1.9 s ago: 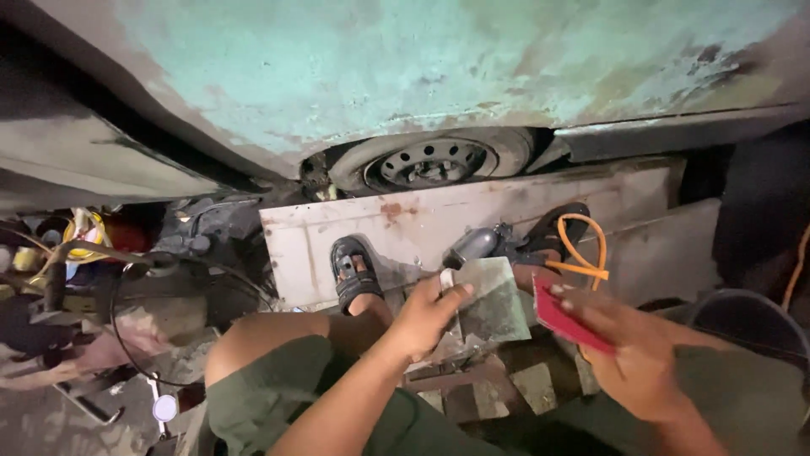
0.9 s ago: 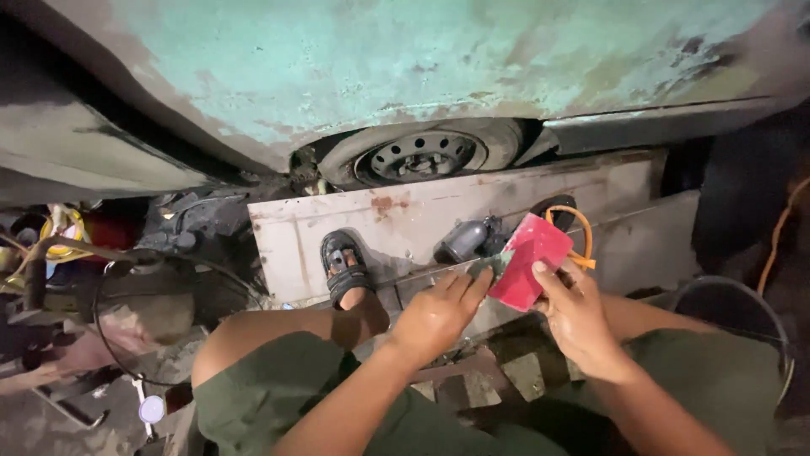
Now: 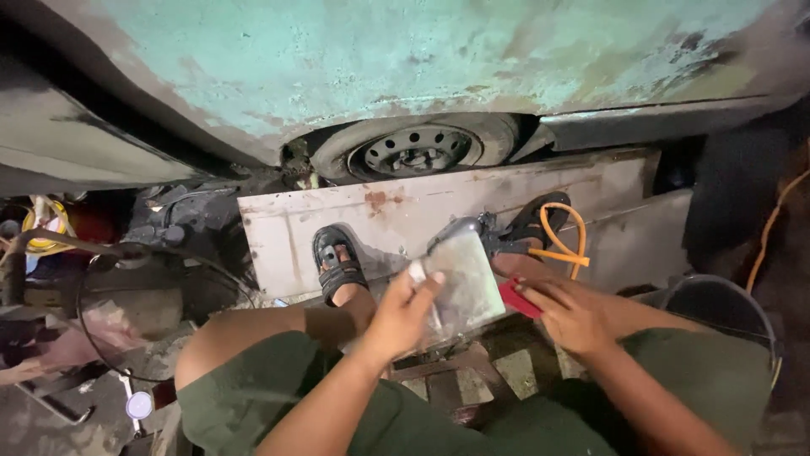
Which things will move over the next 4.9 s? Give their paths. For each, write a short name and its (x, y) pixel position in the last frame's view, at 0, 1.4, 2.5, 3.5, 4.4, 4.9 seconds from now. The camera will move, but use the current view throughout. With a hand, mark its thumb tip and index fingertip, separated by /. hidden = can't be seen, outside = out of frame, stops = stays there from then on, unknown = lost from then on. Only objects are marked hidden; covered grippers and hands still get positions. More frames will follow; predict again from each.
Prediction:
metal putty scraper: (458, 282) (465, 258) (468, 275) (473, 280) (469, 279) (474, 285)
red plastic spreader: (521, 299) (534, 309) (527, 308) (520, 313) (527, 311) (531, 319)
left hand: (442, 279)/(449, 275) (443, 278)/(439, 267) (455, 306)/(449, 294) (476, 308)/(465, 293) (455, 299)/(445, 287) (469, 295)/(467, 318)
right hand: (533, 308)/(528, 293) (537, 302)/(536, 282) (519, 292)/(520, 288) (517, 298)/(515, 286) (520, 297)/(521, 289) (527, 313)/(526, 300)

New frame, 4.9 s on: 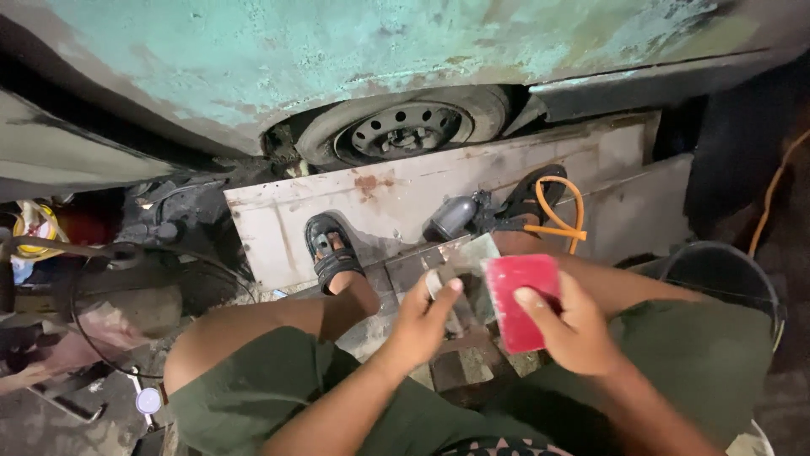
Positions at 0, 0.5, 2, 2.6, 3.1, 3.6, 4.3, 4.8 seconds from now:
metal putty scraper: (464, 270) (469, 310) (462, 282) (458, 275) (452, 268) (451, 265) (465, 255) (453, 265)
red plastic spreader: (524, 301) (552, 289) (544, 307) (524, 301) (511, 299) (501, 305) (520, 287) (499, 282)
left hand: (460, 280)/(459, 303) (458, 298)/(443, 309) (434, 274)/(438, 293) (437, 273)/(441, 293) (430, 267)/(431, 301) (424, 266)/(433, 297) (443, 259)/(436, 254) (433, 264)/(428, 271)
right hand: (520, 296)/(519, 282) (552, 291)/(568, 293) (540, 307)/(546, 286) (509, 299)/(530, 281) (504, 288)/(514, 277) (496, 296)/(503, 283) (512, 277)/(521, 268) (492, 270)/(511, 262)

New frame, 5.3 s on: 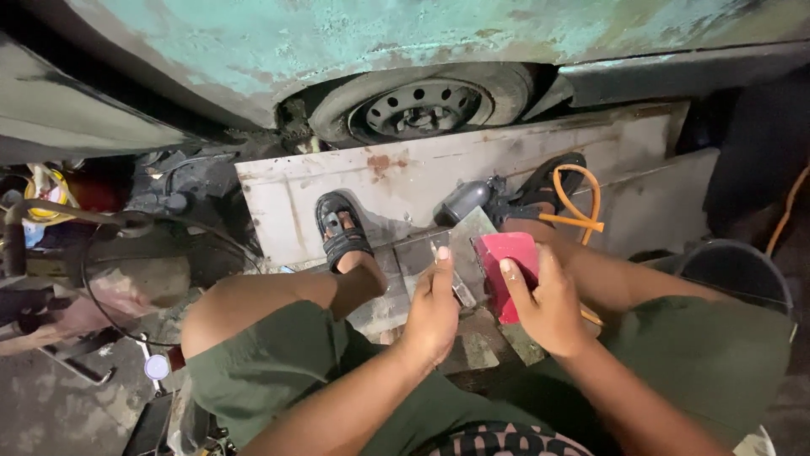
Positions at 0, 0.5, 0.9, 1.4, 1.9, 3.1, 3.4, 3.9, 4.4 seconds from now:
metal putty scraper: (468, 251) (475, 240) (471, 246) (473, 242) (474, 258) (471, 258) (460, 236) (489, 269) (520, 257)
red plastic spreader: (509, 275) (492, 287) (516, 278) (514, 279) (582, 261) (549, 270) (575, 264) (531, 258) (560, 252)
left hand: (446, 243)/(443, 257) (447, 242)/(439, 257) (447, 251)/(437, 257) (443, 252)/(470, 250) (450, 246)/(436, 243) (446, 238)/(453, 235) (435, 241)/(428, 244) (481, 286)/(478, 261) (476, 299)/(518, 270)
right hand: (504, 264)/(520, 256) (486, 281)/(499, 274) (513, 268)/(529, 270) (514, 274)/(523, 265) (585, 263)/(589, 240) (568, 288)/(545, 270) (578, 272)/(579, 256) (540, 257)/(536, 240) (565, 249)/(555, 236)

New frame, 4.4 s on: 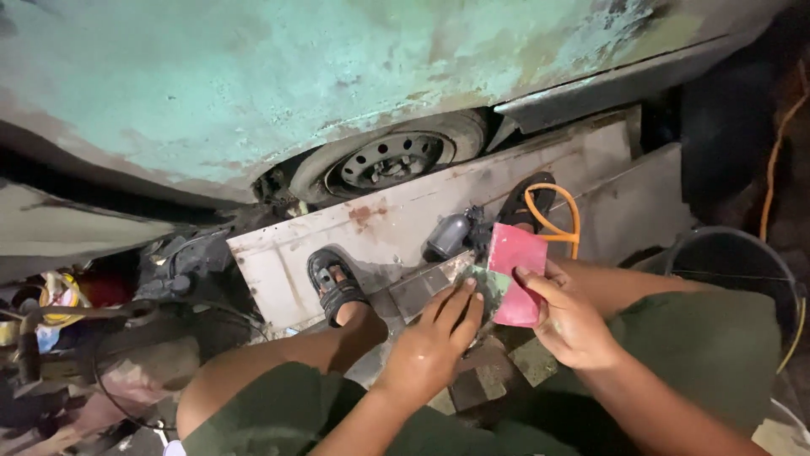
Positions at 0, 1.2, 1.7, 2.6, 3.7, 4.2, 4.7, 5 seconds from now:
metal putty scraper: (481, 286) (438, 318) (422, 297) (463, 337) (429, 297) (456, 287) (467, 328) (475, 345)
red plastic spreader: (518, 275) (478, 322) (537, 282) (502, 291) (516, 280) (517, 287) (525, 277) (518, 284)
left hand: (449, 333)/(479, 300) (419, 308)/(421, 309) (397, 301)/(400, 302) (450, 349)/(461, 324) (411, 313)/(404, 295) (407, 316)/(452, 299) (418, 327)/(465, 327) (454, 345)/(468, 339)
right hand: (521, 272)/(511, 261) (497, 336)/(483, 312) (540, 293)/(542, 284) (510, 289)/(500, 271) (519, 284)/(519, 273) (526, 289)/(513, 269) (527, 273)/(519, 242) (514, 280)/(514, 242)

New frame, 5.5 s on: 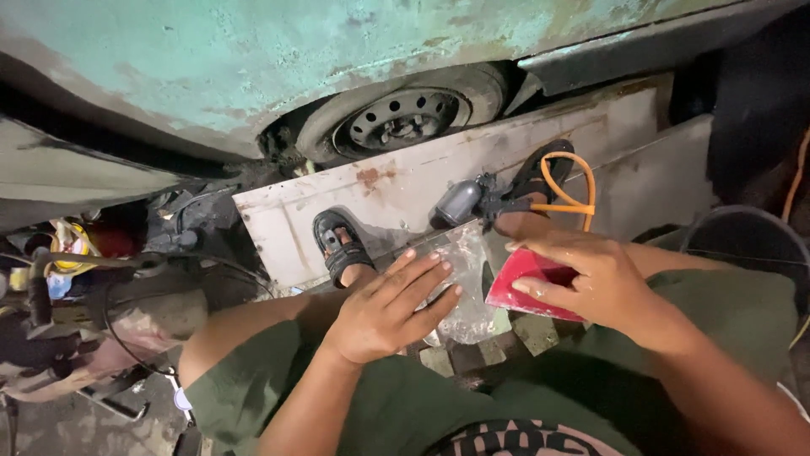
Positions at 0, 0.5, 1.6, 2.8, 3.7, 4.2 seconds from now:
metal putty scraper: (466, 301) (407, 258) (454, 265) (488, 266) (435, 266) (467, 262)
red plastic spreader: (534, 285) (555, 294) (540, 255) (554, 261) (530, 268) (520, 264)
left hand: (440, 303)/(466, 290) (403, 265)/(416, 262) (438, 276)/(426, 280) (440, 294)/(471, 256) (412, 264)/(409, 244) (456, 293)/(449, 260)
right hand: (513, 287)/(516, 243) (545, 286)/(545, 258) (550, 246)/(542, 224) (567, 255)/(555, 221) (551, 280)/(537, 262) (529, 264)/(527, 241)

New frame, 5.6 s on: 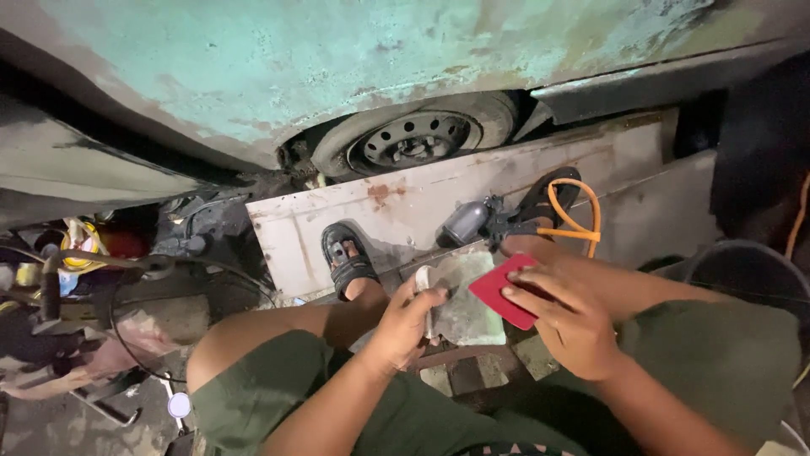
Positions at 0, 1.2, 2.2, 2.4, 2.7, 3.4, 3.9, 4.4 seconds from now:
metal putty scraper: (462, 299) (415, 239) (175, 127) (228, 218) (217, 219) (220, 209) (230, 204) (243, 203)
red plastic spreader: (509, 290) (541, 237) (498, 269) (454, 257) (351, 184) (302, 40) (268, 105) (353, 161)
left hand: (438, 292)/(439, 278) (399, 246)/(408, 245) (162, 146)/(179, 133) (217, 232)/(221, 222) (214, 234)/(229, 236) (206, 228)/(228, 229) (224, 226)/(242, 221) (230, 220)/(251, 222)
right hand: (530, 302)/(512, 287) (556, 248)/(558, 235) (506, 271)/(508, 261) (461, 256)/(458, 250) (346, 186)/(364, 180) (292, 53)/(308, 36) (294, 107)/(269, 98) (373, 167)/(373, 158)

